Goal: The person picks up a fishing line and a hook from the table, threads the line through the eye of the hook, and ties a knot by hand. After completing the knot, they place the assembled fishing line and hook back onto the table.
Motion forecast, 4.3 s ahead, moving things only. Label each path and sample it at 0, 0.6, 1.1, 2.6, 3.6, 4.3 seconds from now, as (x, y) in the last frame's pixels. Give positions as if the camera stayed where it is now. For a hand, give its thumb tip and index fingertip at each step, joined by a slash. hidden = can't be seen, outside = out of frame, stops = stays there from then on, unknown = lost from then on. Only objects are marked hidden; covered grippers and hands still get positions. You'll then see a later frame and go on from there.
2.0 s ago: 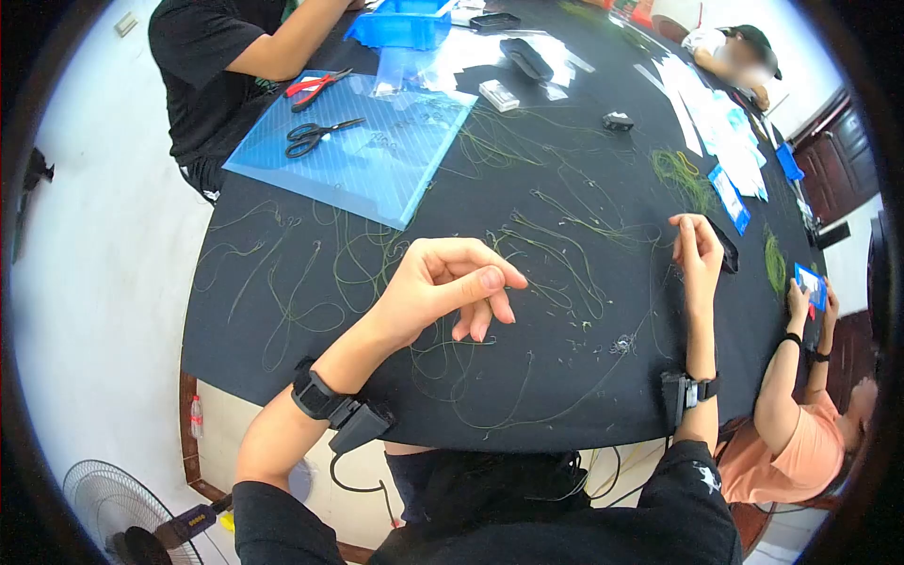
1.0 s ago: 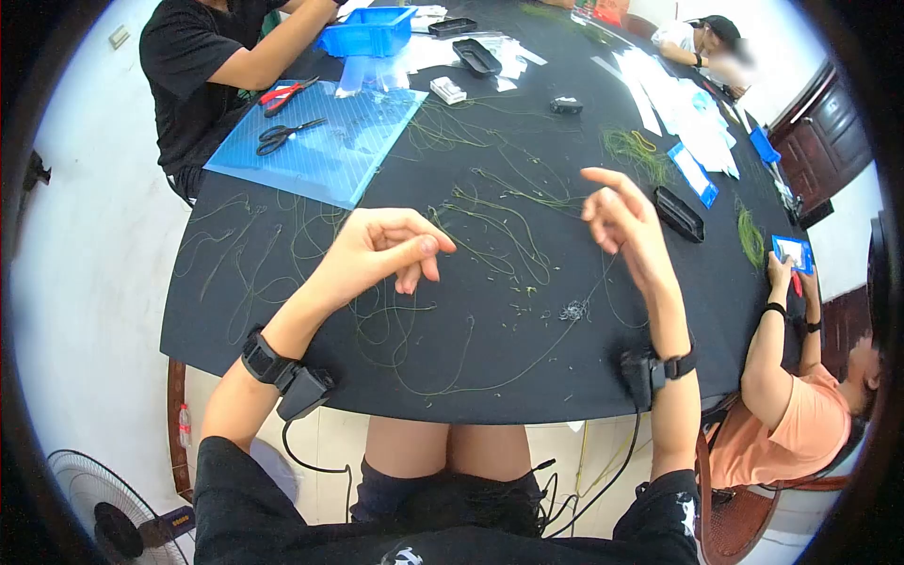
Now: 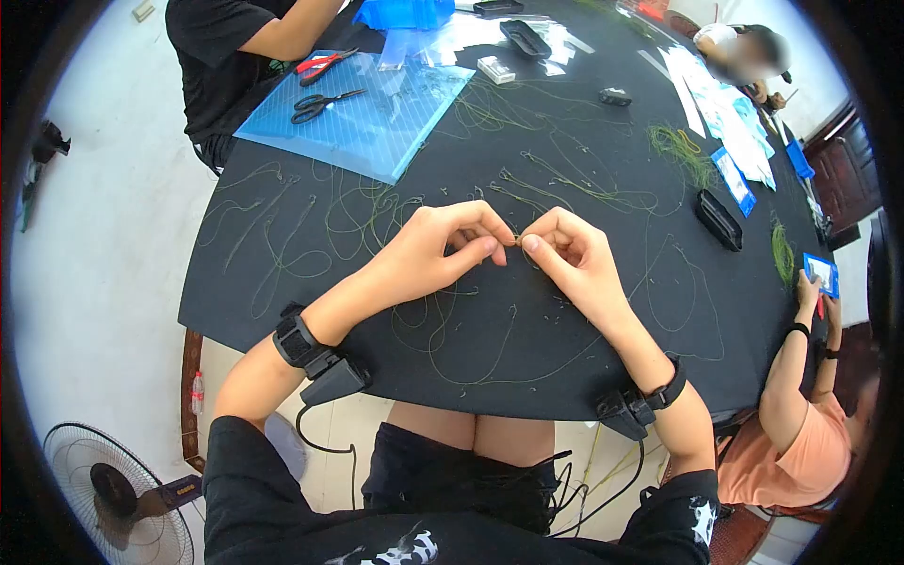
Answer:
green fishing line with hook: (517, 243) (518, 239) (510, 234) (541, 227) (542, 229) (508, 212)
left hand: (493, 247)/(505, 241) (497, 258)/(515, 228) (483, 228)/(498, 204) (518, 226)/(524, 214) (536, 217)/(528, 217) (483, 150)/(488, 162)
right hand: (527, 240)/(527, 244) (531, 239)/(534, 245) (530, 235)/(526, 232) (550, 212)/(539, 223) (551, 217)/(550, 226) (543, 226)/(532, 241)

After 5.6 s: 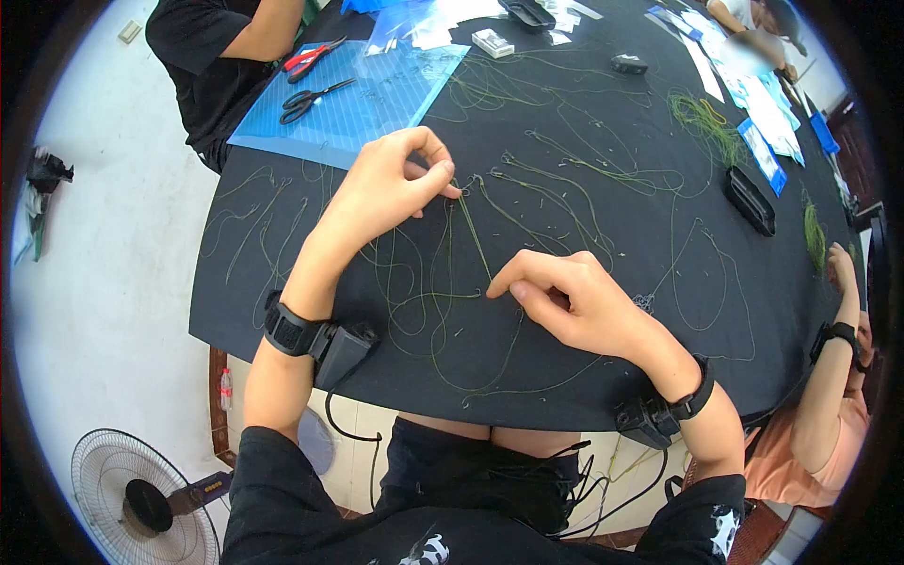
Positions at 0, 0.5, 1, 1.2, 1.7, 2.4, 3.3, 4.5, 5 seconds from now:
left hand: (453, 166)/(443, 173) (456, 175)/(445, 173) (457, 186)/(447, 177) (457, 186)/(449, 178) (464, 184)/(451, 181) (452, 151)/(457, 143) (463, 156)/(471, 143) (605, 19)/(601, 8) (616, 19)/(609, 14)
right hand: (520, 290)/(503, 292) (517, 295)/(505, 291) (520, 299)/(502, 291) (535, 272)/(511, 250) (527, 284)/(511, 277) (783, 378)/(709, 346) unknown

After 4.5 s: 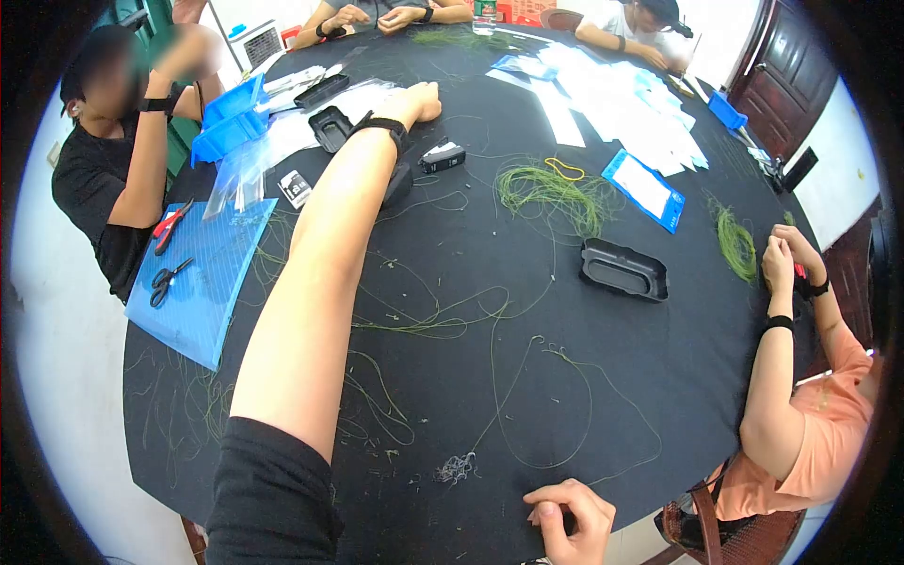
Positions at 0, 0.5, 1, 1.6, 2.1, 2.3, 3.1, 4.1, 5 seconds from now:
green fishing line: (469, 130) (469, 130) (473, 123) (472, 114) (454, 92) (550, 395) outside (323, 495) (338, 480)
left hand: (433, 100)/(432, 87) (448, 95)/(444, 90) (457, 102)/(437, 92) (446, 97)/(450, 93) (448, 50)/(449, 40) (543, 318)/(570, 274) outside/(335, 541) (309, 482)/(297, 417) (321, 470)/(304, 410)
right hand: (546, 499)/(537, 497) (539, 501)/(532, 499) (539, 500)/(533, 497) (559, 495)/(546, 493) (569, 492)/(557, 490) (583, 510)/(591, 479) outside (324, 478)/(322, 479) (337, 465)/(333, 461)

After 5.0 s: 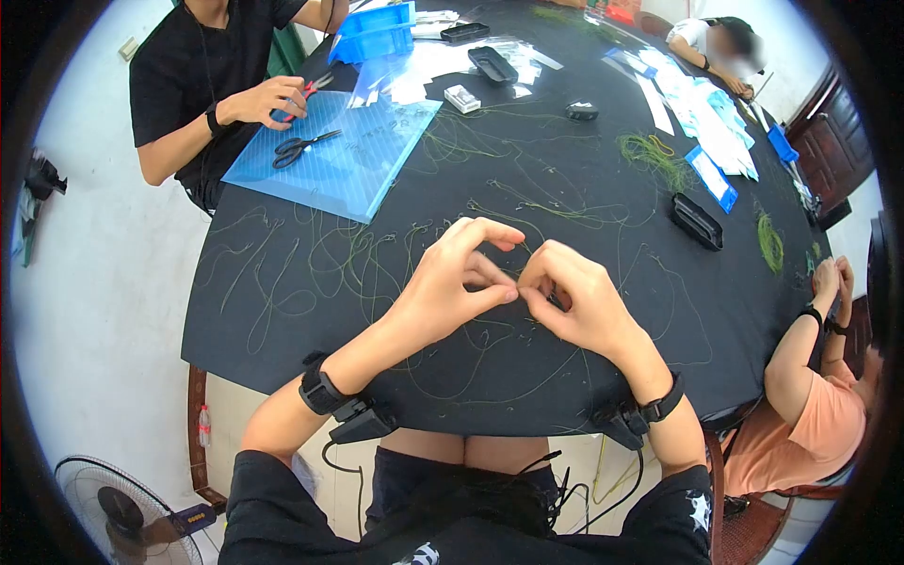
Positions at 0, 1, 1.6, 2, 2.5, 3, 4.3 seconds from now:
green fishing line: (520, 311) (533, 336) (539, 353) (542, 356) (543, 350) (539, 346) (577, 362)
left hand: (513, 296)/(518, 238) (518, 274)/(516, 277) (517, 274)/(517, 275) (521, 277)/(519, 274) (511, 277)/(518, 273) (514, 281)/(512, 274) (509, 353)/(518, 365)
right hand: (529, 292)/(533, 284) (533, 278)/(525, 262) (532, 270)/(534, 266) (533, 272)/(534, 267) (530, 273)/(532, 267) (529, 275)/(530, 272) (663, 193)/(652, 190)

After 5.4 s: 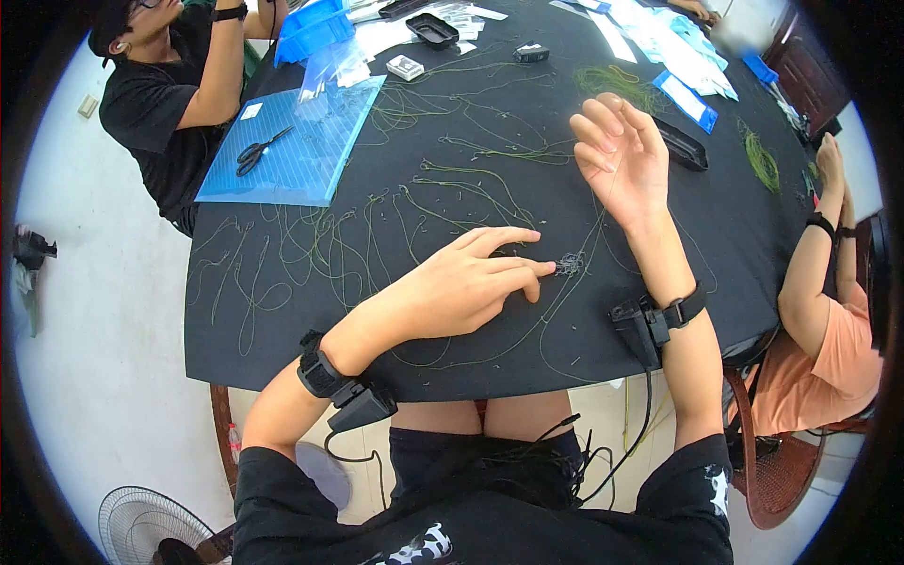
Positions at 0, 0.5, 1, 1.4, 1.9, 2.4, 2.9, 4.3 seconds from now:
left hand: (502, 290)/(527, 290) (499, 255)/(500, 237) (512, 296)/(542, 280) (510, 265)/(515, 244) (518, 263)/(522, 246) (516, 264)/(515, 249) (516, 262)/(517, 256) (514, 267)/(518, 265)
right hand: (634, 108)/(616, 108) (523, 154)/(526, 172) (526, 146)/(527, 163) (517, 156)/(517, 173) (520, 153)/(520, 169) (517, 159)/(512, 173) (515, 157)/(513, 175) unknown

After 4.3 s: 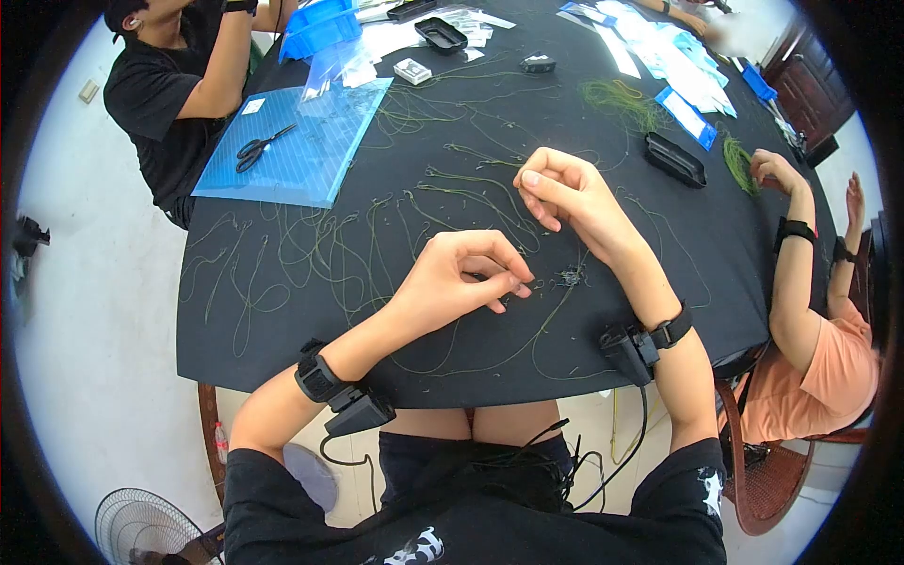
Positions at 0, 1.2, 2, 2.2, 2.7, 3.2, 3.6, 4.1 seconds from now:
small metal fishing hook: (525, 282) (531, 279) (490, 189) (499, 191) (499, 194) (504, 203) (494, 225) (485, 222)
left hand: (518, 278)/(521, 276) (515, 282)/(522, 264) (454, 197)/(483, 180) (449, 190)/(488, 174) (445, 188)/(488, 177) (479, 214)/(495, 192) (493, 233)/(493, 225) (487, 230)/(483, 229)

